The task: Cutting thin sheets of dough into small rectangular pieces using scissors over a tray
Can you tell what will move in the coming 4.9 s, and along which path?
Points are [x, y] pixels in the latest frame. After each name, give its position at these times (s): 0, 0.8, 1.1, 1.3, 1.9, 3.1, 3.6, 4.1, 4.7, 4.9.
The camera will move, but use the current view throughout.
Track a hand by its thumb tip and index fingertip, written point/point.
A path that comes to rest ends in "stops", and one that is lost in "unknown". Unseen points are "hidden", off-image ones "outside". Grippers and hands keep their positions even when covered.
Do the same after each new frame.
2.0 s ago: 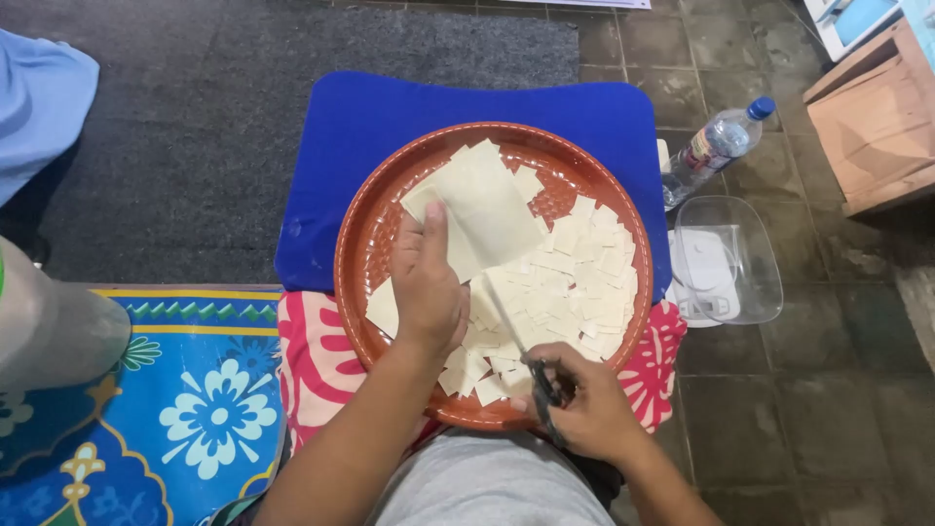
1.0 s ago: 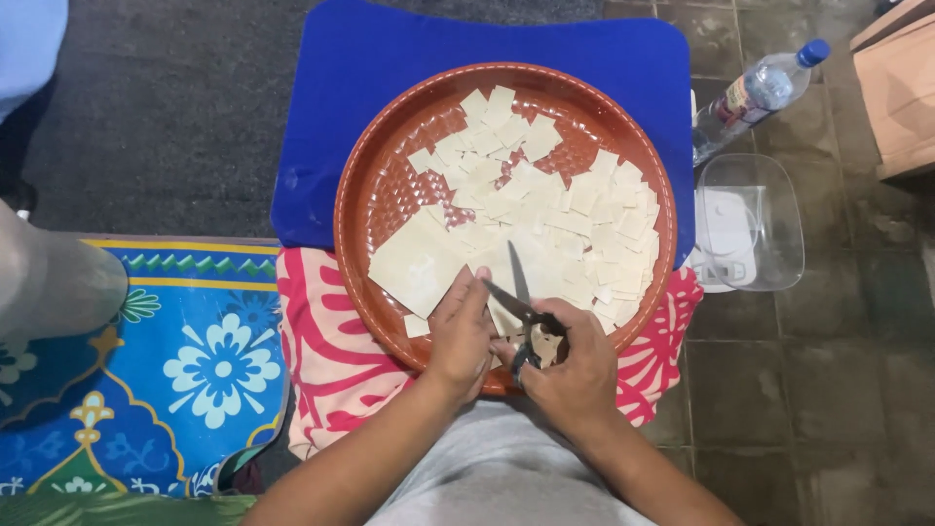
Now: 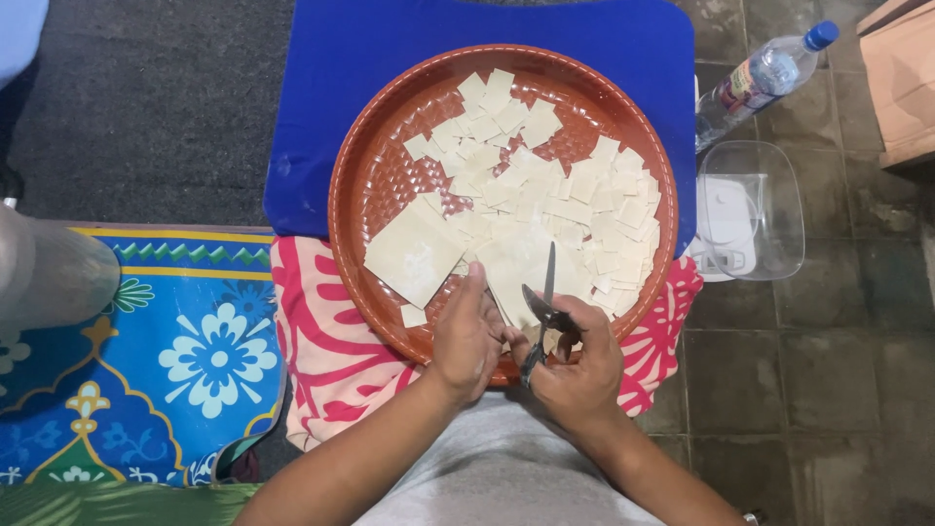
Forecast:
black-handled scissors: [548, 313] [549, 320] [577, 335] [639, 303] [676, 272] [560, 327] [559, 324] [566, 347] [543, 319] [544, 322]
thin stack of pale dough sheets: [523, 278] [528, 277] [510, 249] [526, 272] [557, 301] [543, 114] [547, 146] [502, 174] [495, 207] [497, 205]
left hand: [472, 266]/[514, 278] [485, 275]/[511, 280] [466, 244]/[495, 234] [476, 249]/[507, 227] [505, 283]/[539, 277] [478, 134]/[507, 75] [494, 158]/[522, 112] [471, 185]/[486, 151] [463, 208]/[469, 184] [467, 206]/[473, 180]
right hand: [516, 336]/[556, 296] [511, 339]/[553, 299] [531, 356]/[571, 319] [587, 327]/[616, 290] [592, 291]/[639, 257] [532, 388]/[538, 329] [536, 379]/[542, 329] [570, 402]/[562, 355] [531, 366]/[535, 333] [536, 367]/[538, 335]

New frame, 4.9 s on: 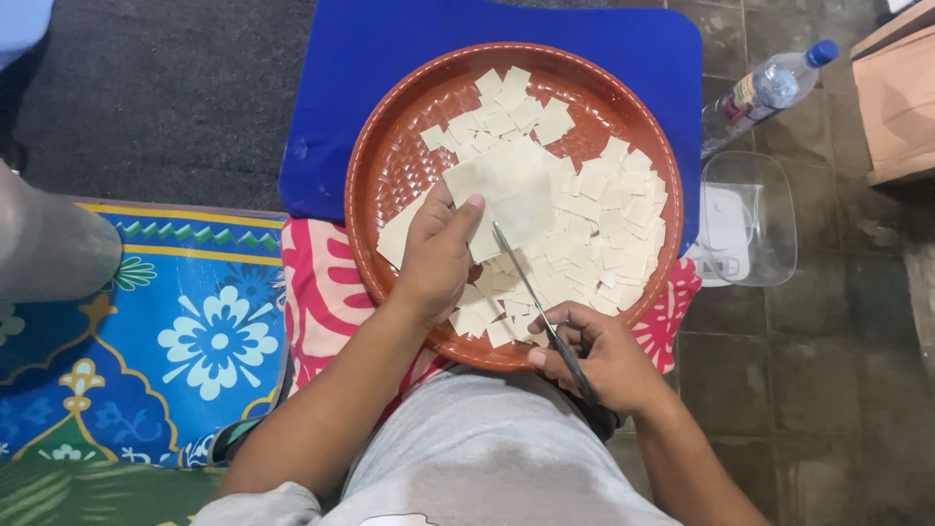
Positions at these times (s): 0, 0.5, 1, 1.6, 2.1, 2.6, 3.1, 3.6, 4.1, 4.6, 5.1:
black-handled scissors: [544, 317] [532, 331] [536, 351] [547, 352] [558, 334] [555, 330] [599, 330] [593, 221] [591, 219] [560, 223] [632, 216]
thin stack of pale dough sheets: [504, 199] [474, 186] [527, 209] [551, 208] [581, 218] [567, 205] [492, 208] [548, 278] [550, 282] [556, 297] [534, 278]
left hand: [476, 198]/[481, 174] [436, 186]/[457, 155] [478, 214]/[509, 186] [506, 202]/[532, 172] [543, 211]/[571, 183] [517, 191]/[549, 166] [448, 196]/[472, 178] [525, 261]/[543, 242] [529, 268]/[553, 254] [537, 268]/[560, 270] [516, 252]/[504, 240]
right hand: [534, 361]/[536, 330] [518, 378]/[518, 351] [523, 403]/[522, 360] [520, 402]/[525, 360] [527, 386]/[532, 346] [527, 377]/[529, 340] [570, 369]/[576, 330] [549, 257]/[578, 224] [553, 253]/[582, 224] [549, 254]/[567, 220] [583, 249]/[612, 216]

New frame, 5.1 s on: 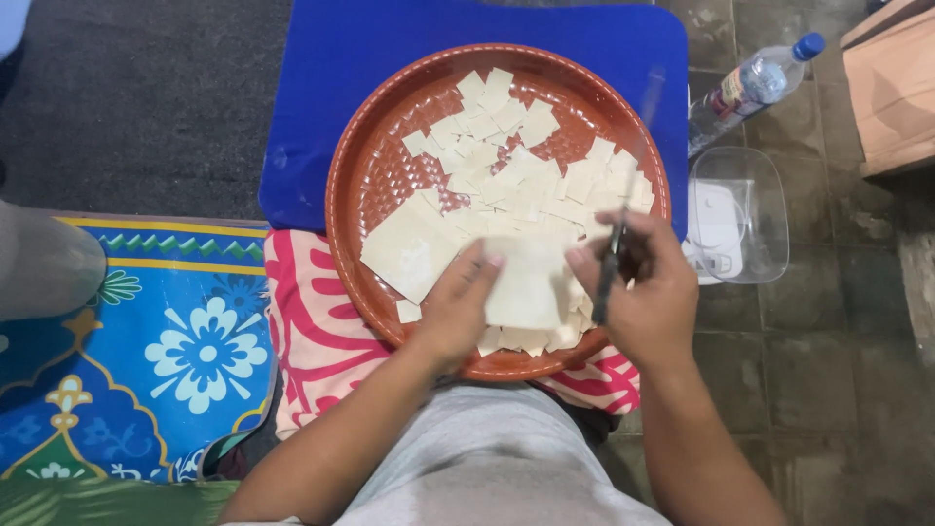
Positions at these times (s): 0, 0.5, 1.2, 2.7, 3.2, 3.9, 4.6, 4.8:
black-handled scissors: [621, 219] [534, 339] [534, 334] [527, 328] [530, 321] [538, 315] [544, 313] [551, 311]
thin stack of pale dough sheets: [523, 282] [469, 164] [505, 172] [511, 181] [519, 199] [535, 211] [548, 224] [559, 226]
left hand: [504, 257]/[493, 243] [418, 159]/[441, 118] [457, 166]/[489, 136] [463, 175]/[495, 152] [480, 189]/[510, 165] [495, 204]/[520, 199] [508, 212]/[537, 203] [520, 219]/[548, 204]
right hand: [572, 253]/[600, 219] [519, 404]/[517, 361] [515, 390]/[514, 348] [507, 378]/[509, 346] [506, 368]/[511, 335] [514, 369]/[514, 331] [516, 368]/[521, 331] [524, 366]/[527, 326]

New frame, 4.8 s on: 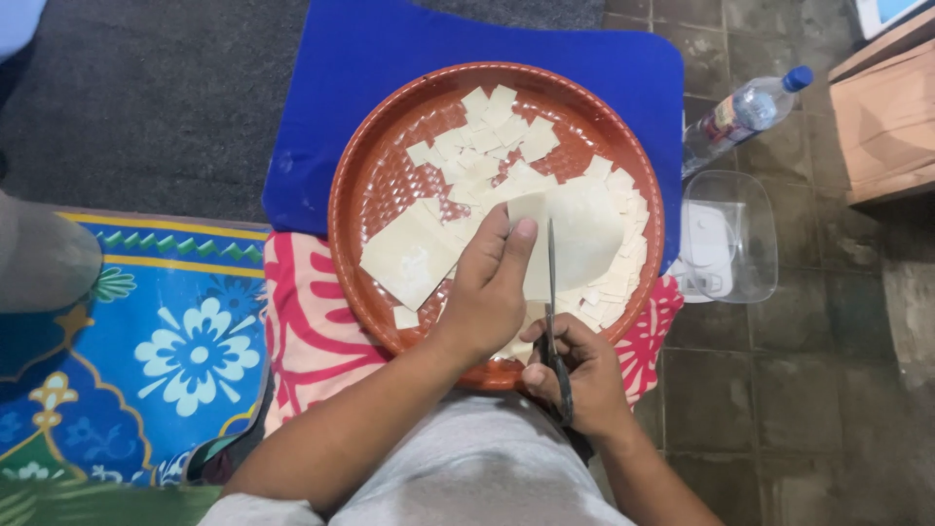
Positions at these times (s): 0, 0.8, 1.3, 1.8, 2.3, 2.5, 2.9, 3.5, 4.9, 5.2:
black-handled scissors: [551, 321] [556, 320] [561, 318] [561, 318] [562, 314] [548, 310] [530, 304] [519, 343] [540, 339] [537, 336]
thin stack of pale dough sheets: [562, 238] [569, 255] [572, 263] [570, 264] [571, 268] [556, 262] [534, 260] [476, 222] [496, 226] [497, 231]
left hand: [527, 230]/[552, 217] [538, 244]/[561, 232] [543, 252]/[564, 240] [542, 254]/[563, 244] [544, 259]/[565, 247] [527, 245]/[544, 236] [500, 241]/[503, 237] [438, 214]/[459, 199] [492, 236]/[485, 207] [502, 237]/[485, 213]
right hand: [524, 375]/[528, 336] [527, 376]/[534, 339] [532, 370]/[535, 335] [531, 366]/[531, 340] [535, 360]/[541, 342] [521, 338]/[530, 339] [509, 332]/[517, 336] [505, 399]/[510, 367] [522, 388]/[520, 360] [518, 385]/[521, 353]

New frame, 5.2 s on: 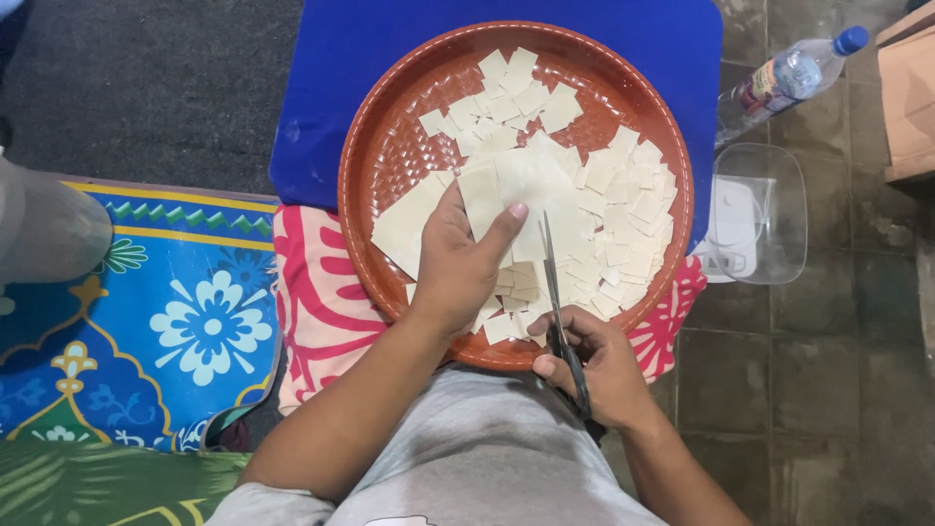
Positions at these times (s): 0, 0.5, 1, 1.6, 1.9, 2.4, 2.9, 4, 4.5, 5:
black-handled scissors: [555, 313] [557, 314] [551, 319] [539, 328] [551, 331] [564, 328] stops
thin stack of pale dough sheets: [517, 202] [524, 206] [517, 213] [507, 232] [507, 232] [534, 212] [545, 212] [529, 195] [540, 203] [544, 210]
left hand: [522, 208]/[505, 181] [530, 210]/[510, 180] [503, 195]/[501, 182] [489, 210]/[494, 193] [496, 204]/[501, 186] [515, 193]/[527, 183] [516, 185]/[541, 176] [495, 158]/[519, 153] [511, 171]/[537, 164] [518, 186]/[544, 175]
right hand: [532, 364]/[537, 329] [533, 365]/[537, 328] [528, 368]/[535, 338] [524, 386]/[532, 357] [532, 387]/[539, 355] [542, 383]/[545, 340] [548, 383]/[551, 341] [544, 387]/[546, 347] [542, 384]/[545, 344] [539, 382]/[544, 342]

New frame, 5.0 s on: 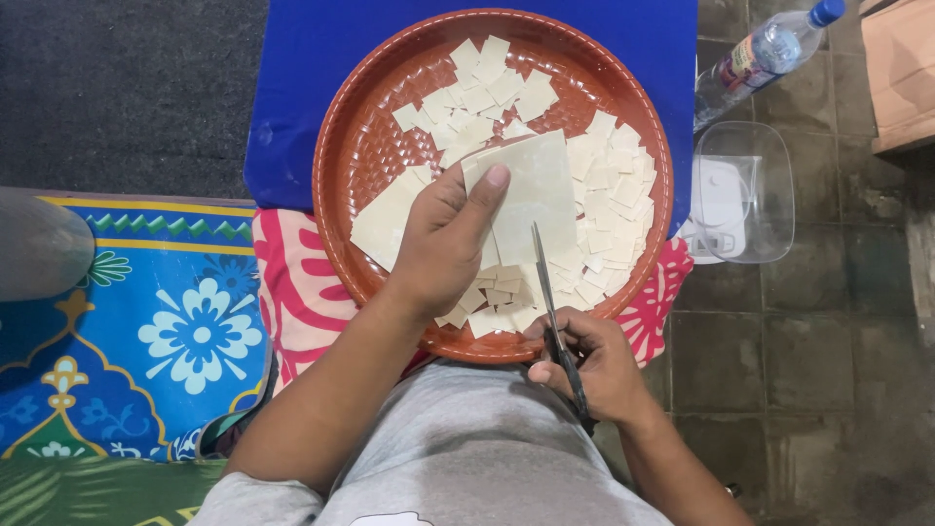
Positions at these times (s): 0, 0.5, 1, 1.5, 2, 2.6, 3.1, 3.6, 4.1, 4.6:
black-handled scissors: [551, 319] [551, 319] [557, 307] [559, 301] [566, 300] [562, 298] [543, 293] [603, 263] [596, 230] [581, 246]
thin stack of pale dough sheets: [520, 199] [519, 198] [539, 219] [543, 221] [558, 241] [553, 243] [530, 243] [501, 242] [512, 251] [517, 261]
left hand: [491, 175]/[518, 163] [492, 176]/[516, 164] [515, 196]/[538, 190] [526, 195]/[546, 195] [545, 219]/[567, 191] [536, 225]/[558, 208] [504, 208]/[522, 209] [441, 193]/[494, 188] [461, 210]/[507, 203] [482, 227]/[515, 193]
right hand: [527, 372]/[532, 332] [524, 371]/[533, 335] [525, 368]/[531, 324] [527, 362]/[536, 326] [529, 360]/[537, 319] [532, 356]/[539, 323] [521, 332]/[526, 323] [560, 298]/[584, 275] [542, 263]/[570, 240] [525, 277]/[552, 256]

